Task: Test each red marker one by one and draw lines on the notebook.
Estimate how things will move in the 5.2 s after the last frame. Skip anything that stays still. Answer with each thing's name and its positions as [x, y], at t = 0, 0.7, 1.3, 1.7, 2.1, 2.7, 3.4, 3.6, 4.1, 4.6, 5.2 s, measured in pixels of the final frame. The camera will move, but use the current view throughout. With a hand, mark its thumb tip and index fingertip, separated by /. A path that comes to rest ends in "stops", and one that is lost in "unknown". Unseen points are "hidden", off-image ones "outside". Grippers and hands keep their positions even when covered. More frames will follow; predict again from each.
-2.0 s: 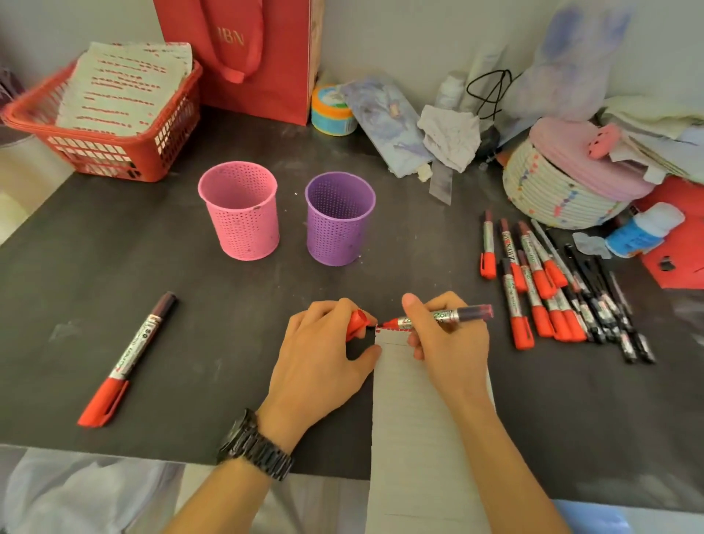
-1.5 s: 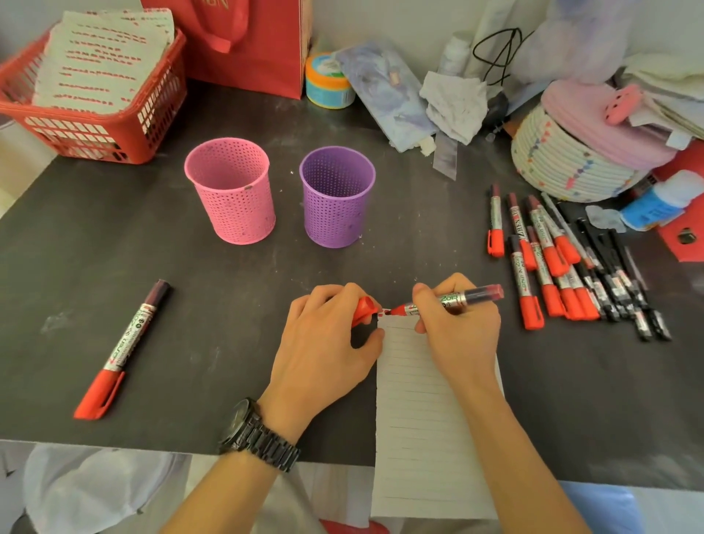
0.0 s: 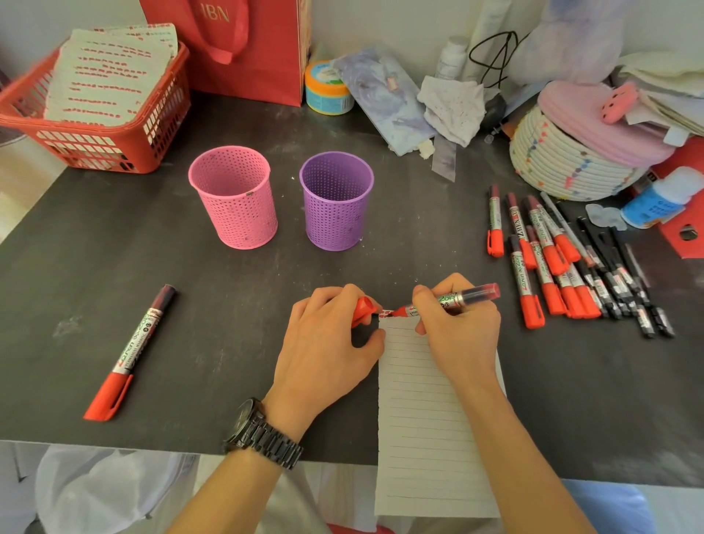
red marker: [449, 301] [472, 294] [459, 286] [447, 289] [445, 290] [422, 295] [453, 289] [447, 329] [470, 360] [441, 399] [350, 381]
red marker cap: [362, 310] [356, 308] [347, 287] [360, 287] [358, 288] [367, 298] [387, 275] [401, 298] [424, 315] [422, 369] [326, 356]
left hand: [385, 328]/[365, 322] [385, 324]/[370, 318] [367, 292]/[356, 278] [372, 297]/[375, 278] [370, 294]/[375, 275] [386, 308]/[389, 277] [412, 290]/[419, 265] [425, 319]/[433, 301] [444, 339]/[459, 277] [385, 242]/[361, 314] [274, 233]/[259, 313]
right hand: [419, 284]/[423, 303] [453, 263]/[450, 291] [460, 267]/[446, 284] [455, 269]/[433, 297] [454, 268]/[433, 295] [435, 272]/[416, 291] [499, 280]/[462, 290] [456, 328]/[433, 334] [464, 372]/[445, 338] [448, 402]/[412, 393] [356, 395]/[338, 401]

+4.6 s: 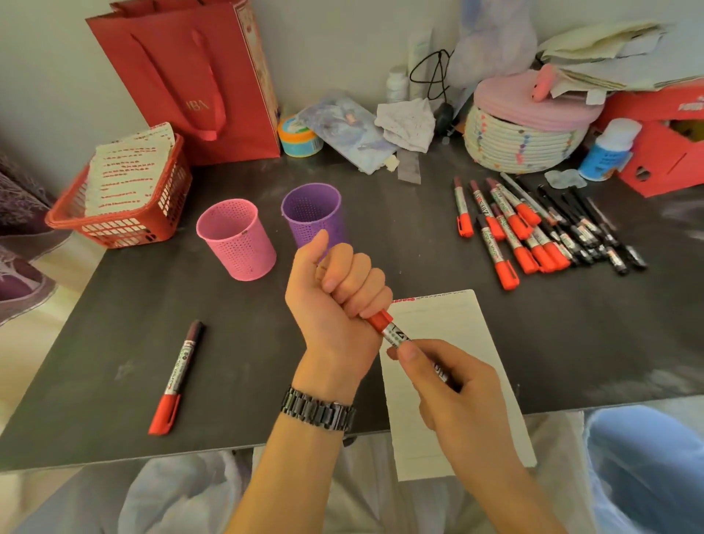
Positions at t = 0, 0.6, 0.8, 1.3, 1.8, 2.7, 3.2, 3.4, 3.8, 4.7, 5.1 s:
red marker: [405, 344] [330, 343] [287, 346] [244, 334] [215, 366] [205, 375] [201, 374] [194, 373] stops
red marker cap: [380, 320] [310, 328] [267, 336] [207, 371] [201, 408] [199, 410] [193, 411] [182, 413] stops
red marker: [462, 208] [462, 208] [462, 208] [462, 208] [462, 208] [462, 208] [462, 208] [462, 208] [462, 208] [449, 205] [443, 253]
red marker cap: [465, 226] [465, 226] [465, 226] [465, 226] [465, 226] [465, 226] [465, 226] [465, 226] [465, 226] [429, 253] [404, 272]
left hand: [337, 236]/[330, 293] [256, 249]/[256, 308] [223, 261]/[222, 315] [198, 382]/[191, 364] [117, 374]/[102, 350] [134, 354]/[116, 330] [139, 355]/[118, 331] [138, 355]/[117, 331] [292, 312]/[295, 290] [442, 215]/[429, 213] [397, 264]/[420, 273]
right hand: [409, 343]/[389, 350] [331, 347]/[326, 362] [290, 352]/[286, 348] [263, 325]/[265, 310] [217, 342]/[220, 319] [199, 340]/[214, 305] [198, 336]/[204, 301] [215, 335]/[213, 305] [453, 322]/[440, 309] [498, 330]/[501, 300] [521, 295]/[511, 281]

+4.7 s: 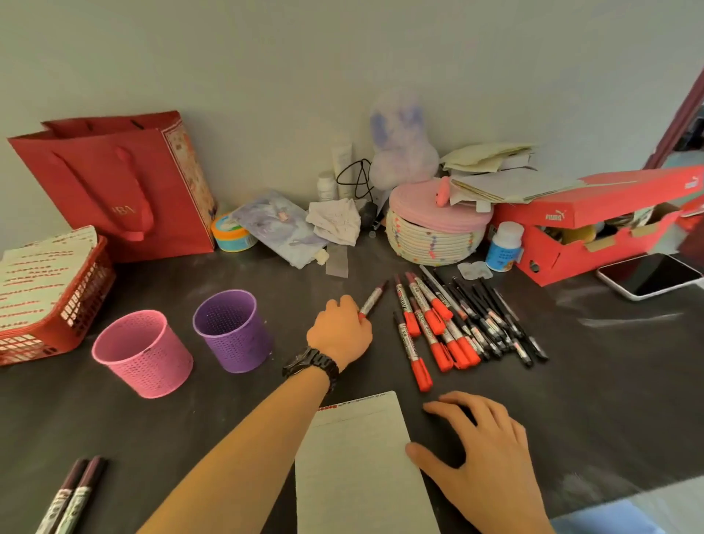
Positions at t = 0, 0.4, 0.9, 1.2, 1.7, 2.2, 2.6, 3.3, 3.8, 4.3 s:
red marker: [372, 301] [341, 372] [300, 489] [333, 453] [383, 399] [338, 368] [344, 383] stops
red marker cap: [338, 363] [306, 393] hidden hidden hidden [278, 422] stops
left hand: [364, 312]/[353, 309] [295, 388]/[321, 395] [276, 464]/[267, 524] [279, 471]/outside [210, 448]/[238, 503] [308, 440]/[292, 414] [308, 438]/[293, 417] [307, 433]/[294, 415] stops
right hand: [410, 446]/[419, 403] [417, 416]/[414, 394] [335, 416]/[339, 466] [334, 415]/[361, 473] [409, 339]/[400, 382] [317, 352]/[319, 368] [320, 377]/[327, 395] stops

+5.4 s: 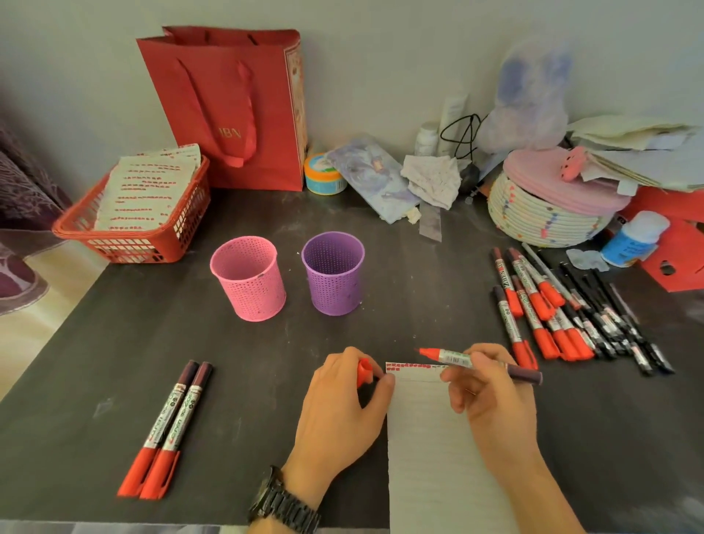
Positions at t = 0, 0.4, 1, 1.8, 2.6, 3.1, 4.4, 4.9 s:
red marker: [475, 363] [458, 370] [451, 378] [423, 401] [424, 485] [403, 487] [211, 426] [185, 433]
red marker cap: [364, 372] [358, 373] [376, 371] [382, 391] [410, 470] [391, 474] [192, 478] [173, 480]
left hand: [393, 379]/[378, 378] [372, 366]/[376, 368] [390, 378]/[396, 358] [393, 400]/[402, 374] [369, 336]/[358, 395] [372, 352]/[356, 407] [139, 476]/[136, 421] [157, 500]/[156, 457]
right hand: [463, 353]/[464, 360] [452, 367]/[443, 358] [452, 379]/[437, 366] [421, 400]/[402, 378] [424, 480]/[421, 476] [404, 489]/[401, 486] [232, 378]/[228, 356] [215, 374]/[212, 356]

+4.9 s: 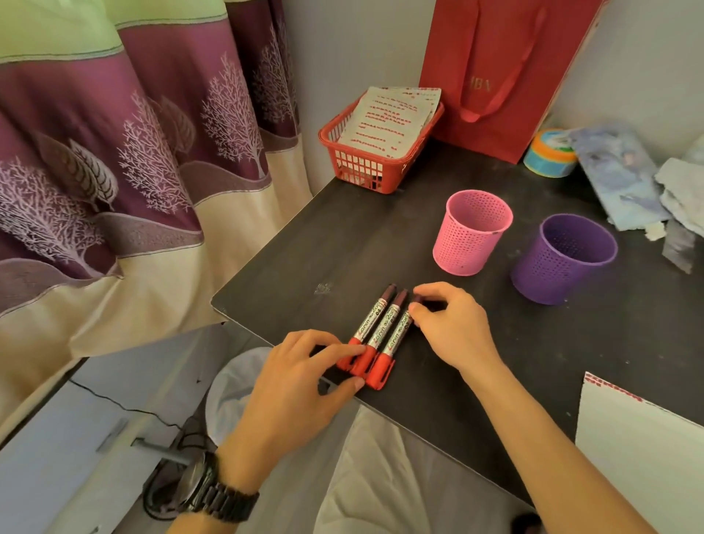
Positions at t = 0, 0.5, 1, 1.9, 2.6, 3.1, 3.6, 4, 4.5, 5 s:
red marker: [381, 331] [380, 340] [380, 345] stops
red marker cap: [363, 361] [360, 370] [361, 377] stops
red marker: [395, 340] [394, 349] [394, 353] stops
red marker cap: [380, 371] [377, 382] [377, 387] stops
red marker: hidden hidden hidden outside outside outside outside outside outside [677, 397]
red marker cap: hidden hidden hidden hidden outside outside [632, 439] [557, 423] [584, 375] [578, 369]
red marker: [368, 324] [367, 333] [366, 337] stops
left hand: [362, 379]/[363, 346] [360, 387]/[360, 356] [360, 398]/[362, 363] [599, 394]/[608, 349] [632, 415]/[616, 352] outside outside/[662, 489] [543, 370]/[526, 427] [605, 418]/[601, 368] [599, 408]/[590, 372]
right hand: [413, 304]/[411, 287] [411, 310]/[412, 293] [412, 313]/[415, 296] outside outside outside outside outside outside/[693, 360] [659, 374]/[672, 399]

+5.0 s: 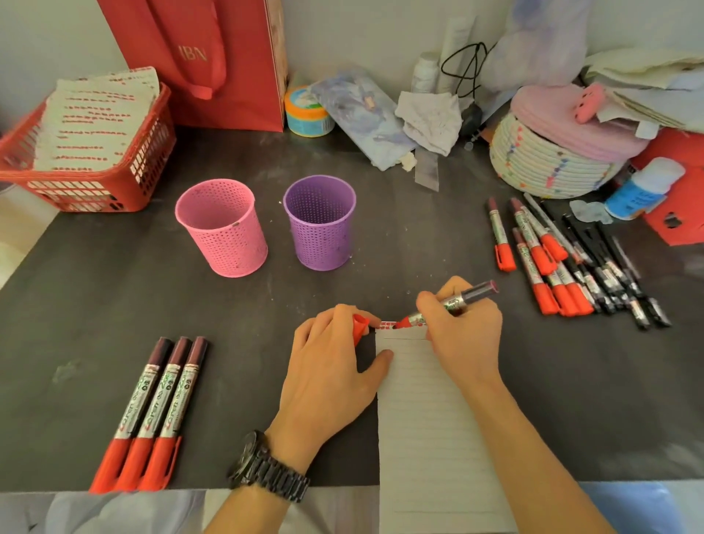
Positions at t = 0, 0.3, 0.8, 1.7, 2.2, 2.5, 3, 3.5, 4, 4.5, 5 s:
red marker: [448, 305] [447, 305] [445, 305] [447, 305] [464, 299] [468, 289] [473, 320] [473, 326] [454, 331] [445, 344] [435, 412]
red marker cap: [360, 327] [356, 327] [356, 327] [357, 327] [356, 326] [357, 328] [352, 333] [368, 328] [376, 337] [391, 356] [382, 389]
left hand: [392, 350]/[376, 321] [393, 351]/[374, 321] [394, 351]/[373, 321] [395, 351]/[374, 321] [394, 350]/[374, 320] [396, 351]/[375, 323] [369, 339]/[365, 290] [375, 342]/[381, 317] [384, 342]/[392, 309] [419, 366]/[416, 328] [406, 405]/[413, 387]
right hand: [425, 296]/[435, 315] [424, 294]/[433, 315] [422, 294]/[429, 313] [422, 291]/[428, 311] [441, 286]/[453, 306] [464, 261]/[445, 282] [483, 307]/[473, 322] [496, 300]/[479, 343] [473, 306]/[459, 340] [468, 305]/[444, 352] [444, 420]/[422, 402]

